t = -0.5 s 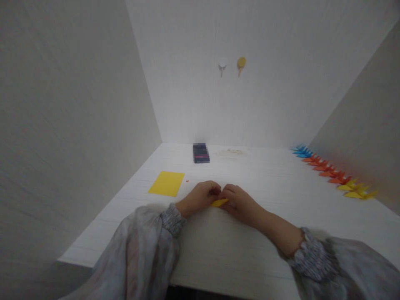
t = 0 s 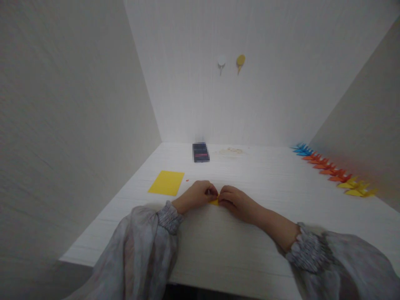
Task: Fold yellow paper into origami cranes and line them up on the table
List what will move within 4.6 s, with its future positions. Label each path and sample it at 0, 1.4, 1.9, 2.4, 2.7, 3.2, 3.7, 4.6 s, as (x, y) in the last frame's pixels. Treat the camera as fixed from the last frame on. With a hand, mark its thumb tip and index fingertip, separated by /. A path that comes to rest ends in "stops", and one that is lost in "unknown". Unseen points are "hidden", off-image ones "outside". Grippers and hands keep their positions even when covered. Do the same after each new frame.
right hand: (220, 202)/(217, 204) (222, 196)/(221, 200) (222, 196)/(221, 200) (222, 198)/(223, 200) (222, 198)/(222, 201) (222, 197)/(222, 200) (223, 199)/(223, 198) (218, 200)/(221, 197)

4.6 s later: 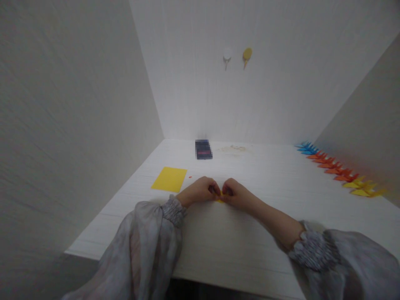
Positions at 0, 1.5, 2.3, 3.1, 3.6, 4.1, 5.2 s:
partly folded yellow paper: (221, 199) (223, 196) (223, 192) (224, 181) (224, 181) (224, 180) (221, 196)
left hand: (218, 199)/(220, 195) (219, 196)/(218, 191) (224, 196)/(221, 190) (226, 183)/(221, 177) (226, 184)/(218, 173) (227, 182)/(224, 178) (218, 193)/(221, 192)
right hand: (222, 197)/(224, 194) (232, 197)/(224, 191) (228, 194)/(227, 188) (228, 183)/(231, 178) (228, 182)/(231, 175) (227, 182)/(228, 183) (227, 196)/(223, 201)

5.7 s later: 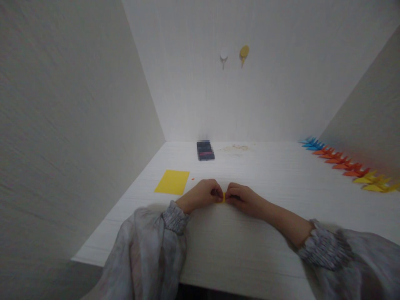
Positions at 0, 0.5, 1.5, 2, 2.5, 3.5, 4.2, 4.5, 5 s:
left hand: (221, 200)/(222, 199) (221, 200)/(222, 200) (223, 201)/(222, 198) (223, 201)/(223, 199) (223, 201)/(222, 200) (224, 202)/(221, 199) (221, 203)/(221, 197) (222, 204)/(224, 188) (221, 196)/(223, 188)
right hand: (228, 199)/(227, 204) (229, 197)/(227, 201) (230, 197)/(226, 197) (230, 197)/(227, 198) (231, 198)/(227, 198) (229, 199)/(226, 198) (237, 200)/(229, 198) (229, 197)/(224, 189) (228, 198)/(226, 195)

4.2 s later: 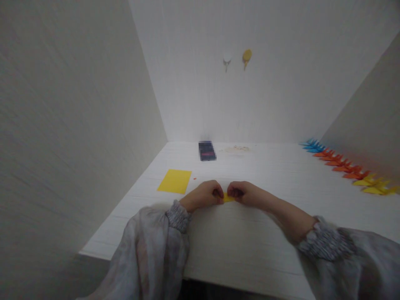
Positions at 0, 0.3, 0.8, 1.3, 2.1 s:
left hand: (223, 202)/(223, 197) (223, 203)/(225, 188) (222, 195)/(224, 188) (224, 197)/(226, 196) (226, 200)/(228, 196)
right hand: (238, 200)/(230, 197) (230, 196)/(226, 189) (229, 198)/(227, 194) (231, 205)/(227, 203) (231, 201)/(228, 205)

